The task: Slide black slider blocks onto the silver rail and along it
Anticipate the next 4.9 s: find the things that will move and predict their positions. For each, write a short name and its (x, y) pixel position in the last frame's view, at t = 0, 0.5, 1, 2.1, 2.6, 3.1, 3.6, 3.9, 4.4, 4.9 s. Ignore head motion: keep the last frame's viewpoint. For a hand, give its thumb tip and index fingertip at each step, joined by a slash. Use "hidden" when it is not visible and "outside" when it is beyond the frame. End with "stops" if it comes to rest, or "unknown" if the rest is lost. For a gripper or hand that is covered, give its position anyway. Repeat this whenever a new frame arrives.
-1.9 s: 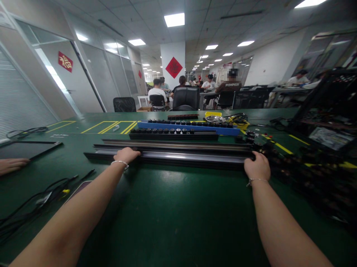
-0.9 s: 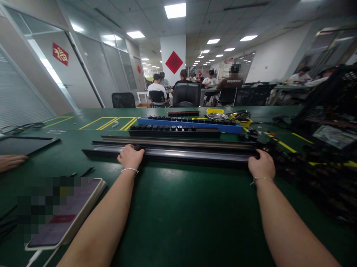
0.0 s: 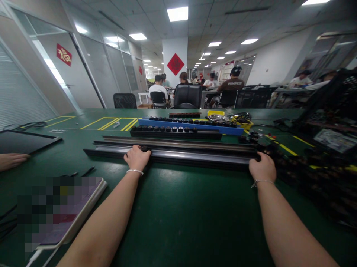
black slider block: (144, 148) (146, 149) (146, 150) (150, 150) (153, 150) (157, 151) (161, 151) (162, 151) (165, 151) (167, 152)
left hand: (148, 151)/(141, 148) (149, 151)/(142, 150) (149, 152)/(143, 150) (154, 151)/(148, 150) (156, 151)/(151, 151) (160, 152)/(156, 151) (158, 153)/(158, 150) (156, 154)/(158, 152) (158, 155)/(160, 153) (160, 156)/(163, 153)

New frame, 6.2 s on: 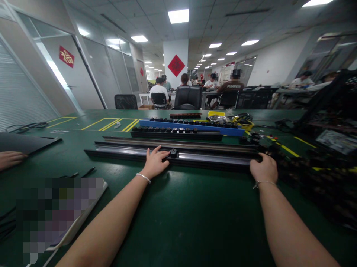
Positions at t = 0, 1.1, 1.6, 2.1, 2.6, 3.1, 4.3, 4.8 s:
black slider block: (173, 153) (178, 154) (181, 154) (183, 154) (185, 154) (187, 154) (192, 155) (196, 154)
left hand: (167, 161)/(170, 154) (171, 164)/(174, 154) (172, 164)/(176, 154) stops
right hand: (254, 161)/(258, 153) (238, 157)/(237, 148) (194, 167)/(185, 158) (194, 167)/(185, 158) (196, 166)/(188, 158) (198, 166)/(189, 158) (203, 165)/(195, 159) (205, 164)/(197, 160)

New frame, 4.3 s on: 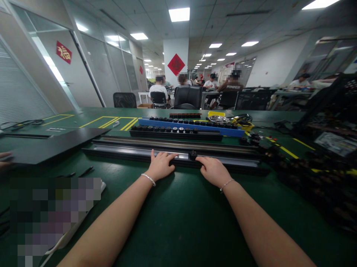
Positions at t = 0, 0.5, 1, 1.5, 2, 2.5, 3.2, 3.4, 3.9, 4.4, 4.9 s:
black slider block: (192, 155) (196, 154) (203, 156) (206, 156) (209, 157) (210, 157) (217, 157) (218, 157) (222, 157) (224, 159) (228, 159)
right hand: (204, 166)/(195, 159) (206, 164)/(198, 160) (206, 161)/(206, 163) (201, 157)/(205, 156) (206, 157)/(209, 158) (206, 157)/(209, 158) (215, 158)/(217, 157) (216, 158)/(218, 157) (218, 158)/(221, 159) (220, 158)/(222, 160) (224, 159)/(226, 159)

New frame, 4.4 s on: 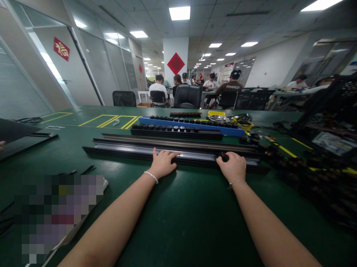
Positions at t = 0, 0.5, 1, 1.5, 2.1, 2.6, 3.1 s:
black slider block: (224, 157) (229, 157) (232, 157) (237, 158) (244, 158) (247, 158) hidden
right hand: (220, 157)/(222, 158) (225, 158)/(227, 157) (228, 158)/(230, 158) (233, 158)/(236, 157) (240, 159)/(242, 159) (243, 159)/(246, 159) unknown

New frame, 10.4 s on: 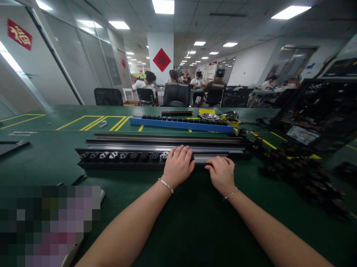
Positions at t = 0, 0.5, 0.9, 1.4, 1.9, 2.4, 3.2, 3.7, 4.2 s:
black slider block: hidden hidden hidden (179, 157) (178, 156) (181, 157) (183, 157) (185, 157) (187, 157)
left hand: (194, 162)/(194, 151) (191, 161)/(191, 157) (189, 161)/(187, 159) (180, 161)/(178, 153) (174, 159)/(177, 153) (175, 158)/(177, 157) stops
right hand: (208, 165)/(207, 167) (202, 164)/(201, 166) (201, 165)/(200, 166) (198, 165)/(198, 161) (178, 158)/(179, 155) (179, 158)/(181, 157) (182, 158)/(184, 159) (184, 158)/(185, 158) (186, 158)/(186, 159)

